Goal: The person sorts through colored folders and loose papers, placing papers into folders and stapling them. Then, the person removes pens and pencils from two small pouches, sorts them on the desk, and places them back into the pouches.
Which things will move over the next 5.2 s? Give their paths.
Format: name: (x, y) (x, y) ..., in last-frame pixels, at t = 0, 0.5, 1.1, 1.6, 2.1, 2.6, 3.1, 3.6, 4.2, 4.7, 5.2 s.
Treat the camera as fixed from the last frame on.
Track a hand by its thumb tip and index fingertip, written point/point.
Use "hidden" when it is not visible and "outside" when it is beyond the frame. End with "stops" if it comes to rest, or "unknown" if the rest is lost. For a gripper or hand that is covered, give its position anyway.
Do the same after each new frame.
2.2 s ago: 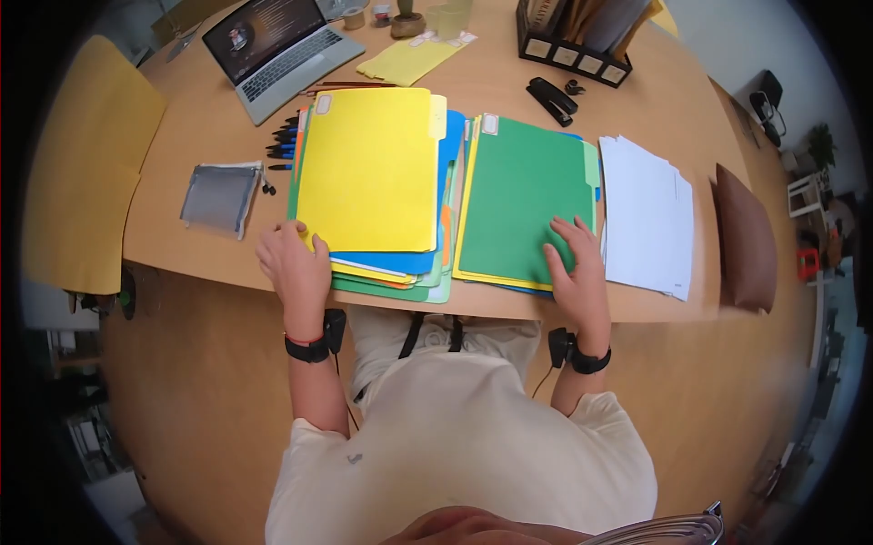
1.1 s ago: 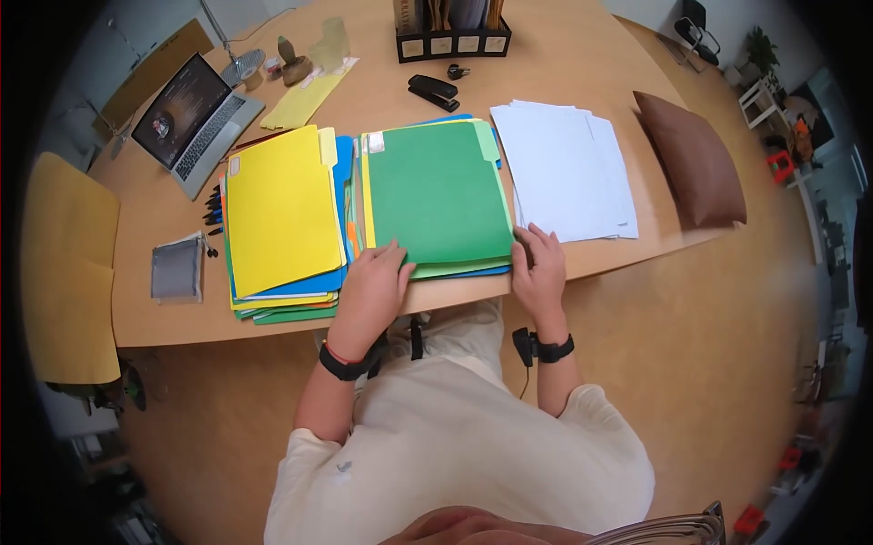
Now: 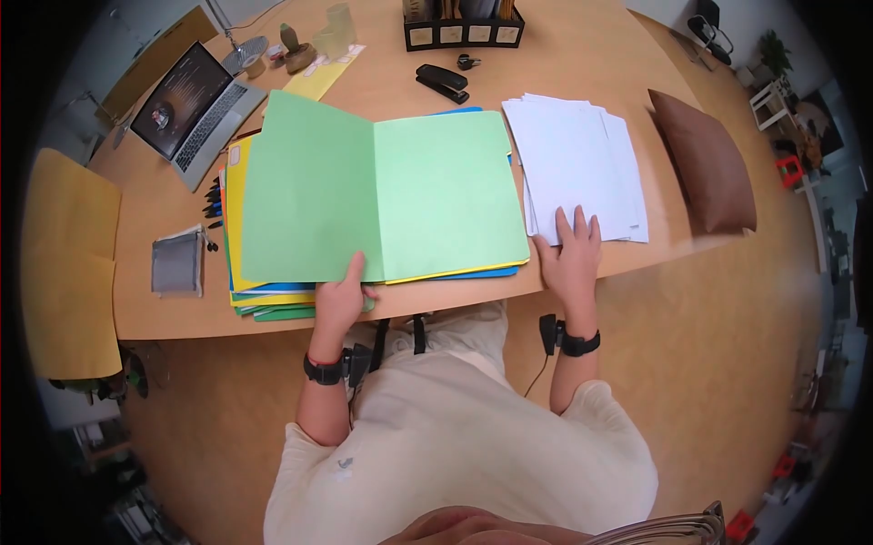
green file folder: (378, 198) (379, 200) (369, 204) (359, 208) (361, 206) (362, 203) (363, 202) stops
white paper sheets: (572, 168) (570, 162) (480, 171) (434, 200) (425, 194) (405, 200) stops
black stapler: (442, 83) (442, 83) (442, 83) (442, 83) (442, 83) (442, 83) (431, 80) (418, 70) (383, 88) (384, 89) (407, 85)
left hand: (359, 255)/(364, 261) (360, 260)/(366, 268) (358, 263)/(365, 267) (393, 267)/(394, 280) (396, 262)/(398, 283) (392, 263)/(396, 285) (393, 263)/(398, 288) (390, 263)/(395, 299) (390, 264)/(396, 296) (389, 265)/(395, 293) (385, 264)/(393, 289)
right hand: (542, 237)/(560, 212) (557, 227)/(560, 212) (463, 245)/(460, 225) (405, 289)/(414, 247) (414, 276)/(420, 250) (402, 156)/(412, 135) (428, 75)/(437, 73) (403, 56)/(434, 51) (369, 75)/(396, 64) (361, 71)/(376, 85) (396, 80)/(406, 84)

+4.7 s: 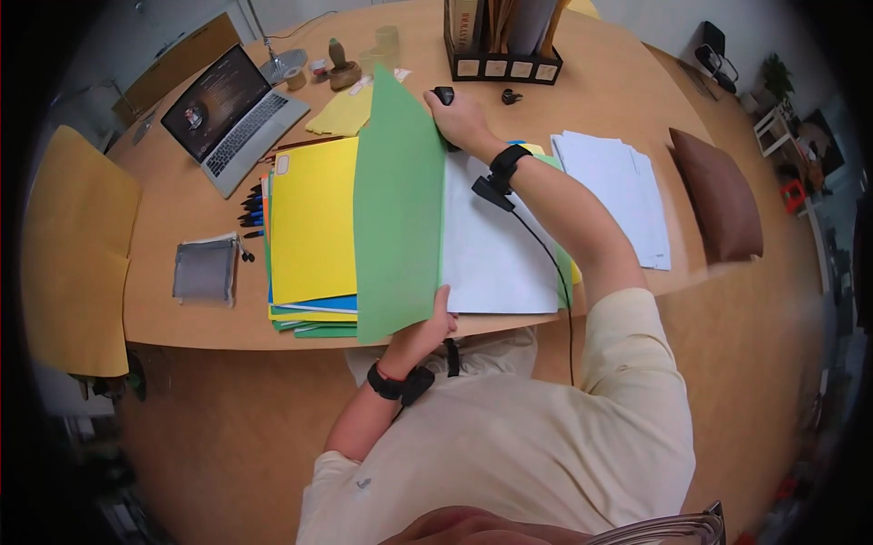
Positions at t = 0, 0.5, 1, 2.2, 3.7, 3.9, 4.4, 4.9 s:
green file folder: (420, 221) (418, 219) (411, 219) (506, 201) (460, 235) stops
white paper sheets: (499, 240) (499, 240) (499, 240) (493, 291) hidden hidden hidden hidden
black stapler: (446, 117) (462, 116) (490, 117) stops
left hand: (446, 287)/(448, 314) (442, 286)/(447, 311) (437, 283)/(444, 306) (446, 283)/(443, 259) (413, 263)/(414, 259) stops
right hand: (425, 96)/(436, 112) (452, 109)/(459, 114) (488, 118)/(492, 107) (528, 260)/(525, 244) (371, 89)/(375, 92) (374, 97)/(377, 100) (363, 110)/(380, 111) (385, 189)/(402, 179)

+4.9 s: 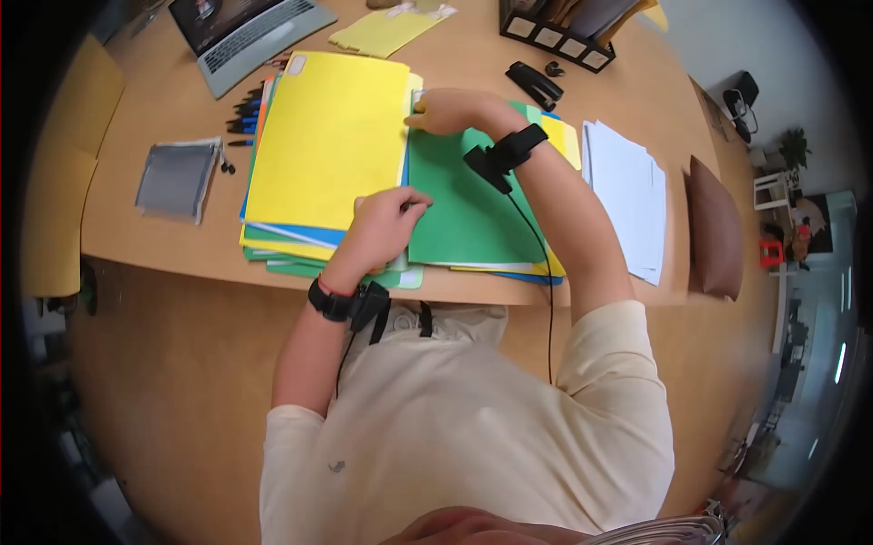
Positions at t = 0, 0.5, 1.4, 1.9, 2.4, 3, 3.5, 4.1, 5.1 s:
green file folder: (467, 202) (473, 185) (326, 152) (342, 138) (356, 139) stops
yellow file folder: (561, 143) (561, 143) (561, 143) (561, 143) (561, 143) (561, 143) (620, 213) (548, 195) (521, 191)
white paper sheets: hidden hidden (625, 202) (625, 202) (625, 202) (625, 202) (625, 202) (624, 201) (530, 194)
left hand: (422, 207)/(423, 202) (423, 208)/(424, 201) (250, 197)/(260, 190) (259, 198)/(267, 189) (349, 214)/(343, 187) (487, 277)/(474, 240) (467, 246)/(463, 241) (425, 245)/(424, 233) (441, 253)/(447, 259)
right hand: (406, 123)/(424, 118) (462, 125)/(470, 108) (517, 225)/(536, 194) (513, 227)/(536, 194) (518, 223)/(535, 193) (568, 261)/(571, 239) (592, 253)/(610, 239) (597, 253)/(607, 240) (493, 262)/(503, 239)

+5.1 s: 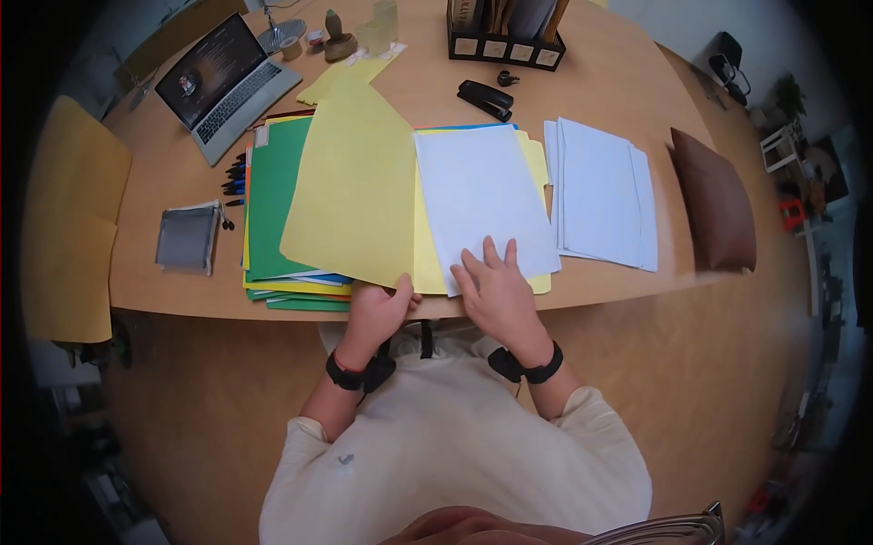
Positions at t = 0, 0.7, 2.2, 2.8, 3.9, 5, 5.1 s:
yellow file folder: (396, 204) (406, 199) (396, 195) (396, 190) (385, 195) (429, 184) (474, 171)
black stapler: (484, 99) (484, 99) (459, 89) (445, 100) (477, 96) (510, 101) (510, 101)
left hand: (406, 274)/(413, 279) (425, 262)/(424, 277) (413, 254)/(418, 277) (413, 254)/(419, 281) (413, 257)/(417, 275) (435, 271)/(421, 239) (441, 273)/(427, 230)
right hand: (456, 275)/(466, 252) (457, 274)/(462, 251) (445, 74)/(461, 74) (432, 84)/(450, 89) (469, 91)/(480, 96) (520, 152)/(530, 159) (520, 155)/(526, 160)

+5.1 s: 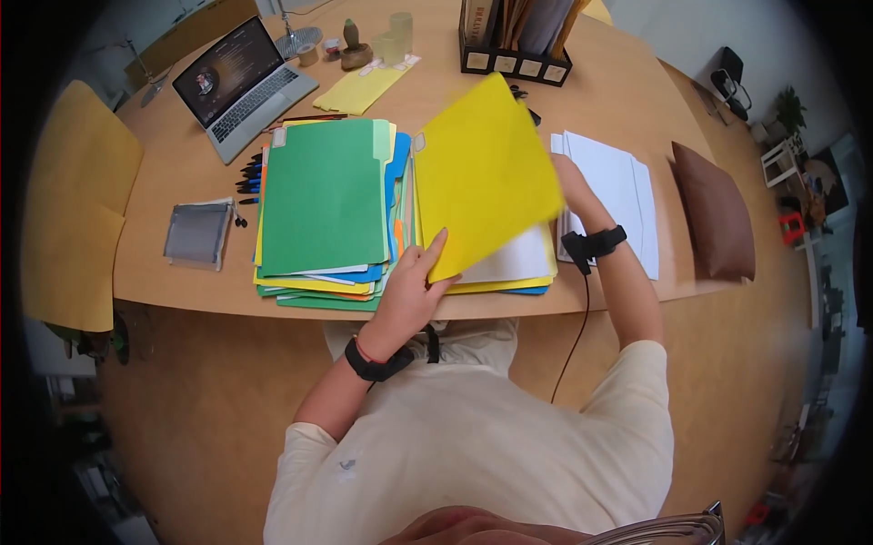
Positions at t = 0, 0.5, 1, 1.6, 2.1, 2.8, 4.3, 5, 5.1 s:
yellow file folder: (484, 180) (457, 199) (298, 196) stops
yellow file folder: (498, 285) (498, 285) (498, 285) (498, 285) (498, 285) (498, 285) (498, 285) (470, 201) (468, 199)
left hand: (453, 274)/(440, 232) (423, 262)/(419, 245) (419, 263)/(417, 246) (417, 264)/(415, 245) (419, 265)/(416, 246) (420, 263)/(416, 246) (459, 296)/(445, 259) (433, 266)/(433, 259) (426, 264)/(425, 255)
right hand: (528, 165)/(534, 170) (513, 134)/(515, 136) (386, 83)/(395, 83) (384, 80)/(399, 70) (405, 141)/(417, 131) (417, 160)/(427, 138) (559, 248)/(557, 248) (573, 252)/(583, 239) (572, 254)/(583, 240)

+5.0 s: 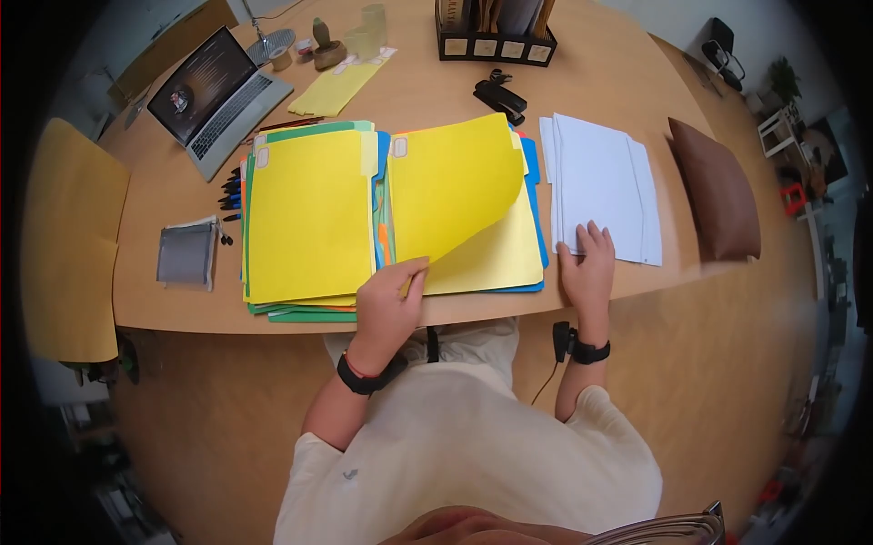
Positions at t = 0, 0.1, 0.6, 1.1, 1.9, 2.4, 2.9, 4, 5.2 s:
yellow file folder: (456, 198) (454, 196) (399, 205) (396, 206) (398, 209) (387, 207) stops
white paper sheets: (600, 187) (600, 187) (598, 183) (477, 206) (477, 216) (459, 221) stops
black stapler: (501, 101) (501, 101) (501, 101) (501, 101) (501, 101) (501, 101) (491, 95) (422, 96) (483, 96)
left hand: (419, 273)/(418, 265) (411, 272)/(409, 262) (390, 266)/(393, 270) (410, 283)/(411, 281) (423, 272)/(428, 288) (407, 273)/(414, 293) (399, 272)/(412, 297) (399, 274)/(411, 302) (399, 275)/(413, 306)
right hand: (570, 244)/(580, 229) (569, 245)/(580, 230) (590, 237)/(593, 227) (445, 276)/(442, 264) (449, 301)/(435, 276) (468, 213)/(468, 198) (490, 97)/(498, 94) (408, 81)/(426, 79) (475, 88)/(486, 87)

